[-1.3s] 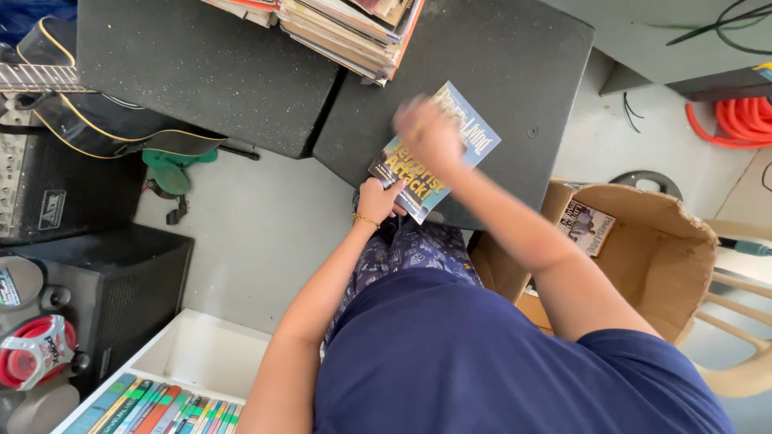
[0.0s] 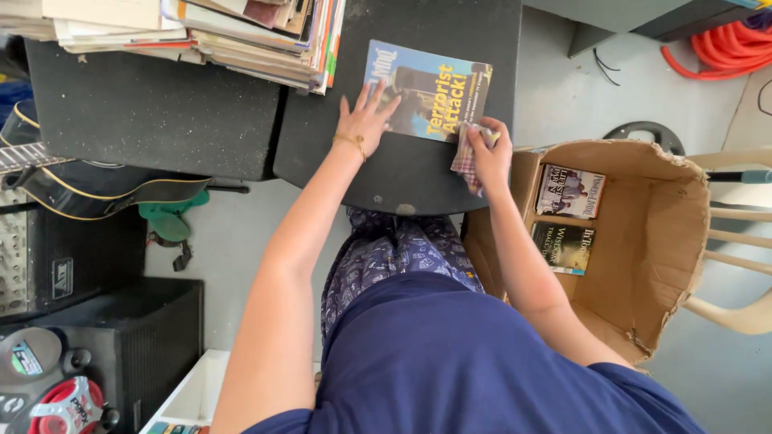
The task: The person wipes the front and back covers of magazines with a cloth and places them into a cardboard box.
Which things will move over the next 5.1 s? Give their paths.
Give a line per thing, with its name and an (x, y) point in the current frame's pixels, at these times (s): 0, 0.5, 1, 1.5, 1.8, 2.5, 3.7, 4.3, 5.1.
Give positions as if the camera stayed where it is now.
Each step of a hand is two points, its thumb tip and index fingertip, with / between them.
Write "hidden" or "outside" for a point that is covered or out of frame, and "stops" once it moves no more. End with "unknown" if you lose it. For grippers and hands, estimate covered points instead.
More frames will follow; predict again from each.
blue-covered magazine with cream back: (426, 94) (412, 112) (408, 124) (408, 116) (426, 125) (359, 150) (385, 154) (372, 152) (381, 145)
pink plaid cloth: (470, 154) (375, 124) (388, 139) (487, 99) (537, 91) (358, 94) (367, 103) (396, 144) (411, 94)
left hand: (384, 124)/(397, 98) (396, 201)/(401, 166) (385, 198)/(398, 175) (397, 157)/(405, 144) (377, 143)/(392, 123) (335, 175)/(325, 146) (388, 194)/(363, 148) (364, 149)/(360, 141) (383, 179)/(350, 155)
right hand: (473, 131)/(482, 123) (362, 132)/(360, 127) (386, 153)/(377, 140) (491, 75)/(491, 73) (558, 59)/(559, 59) (362, 104)/(356, 87) (360, 111)/(364, 106) (391, 133)/(397, 131) (407, 102)/(412, 96)

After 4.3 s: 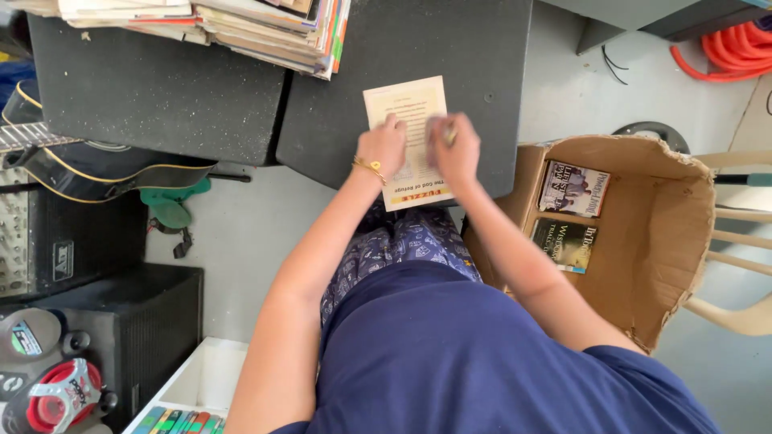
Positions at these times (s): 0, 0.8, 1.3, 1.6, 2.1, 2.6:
blue-covered magazine with cream back: (410, 143) (421, 137) (421, 138) (423, 144) (415, 179) (361, 196)
pink plaid cloth: (438, 139) (457, 89) (473, 128) (514, 124) (503, 184) (424, 219)
left hand: (402, 139)/(399, 132) (418, 172)/(388, 144) (401, 159)/(388, 146) (438, 204)/(439, 159) (420, 201)/(431, 194) (359, 197)/(362, 163)
right hand: (434, 127)/(440, 126) (452, 97)/(458, 91) (463, 129)/(467, 119) (518, 104)/(524, 102) (486, 177)/(493, 156) (407, 205)/(415, 178)

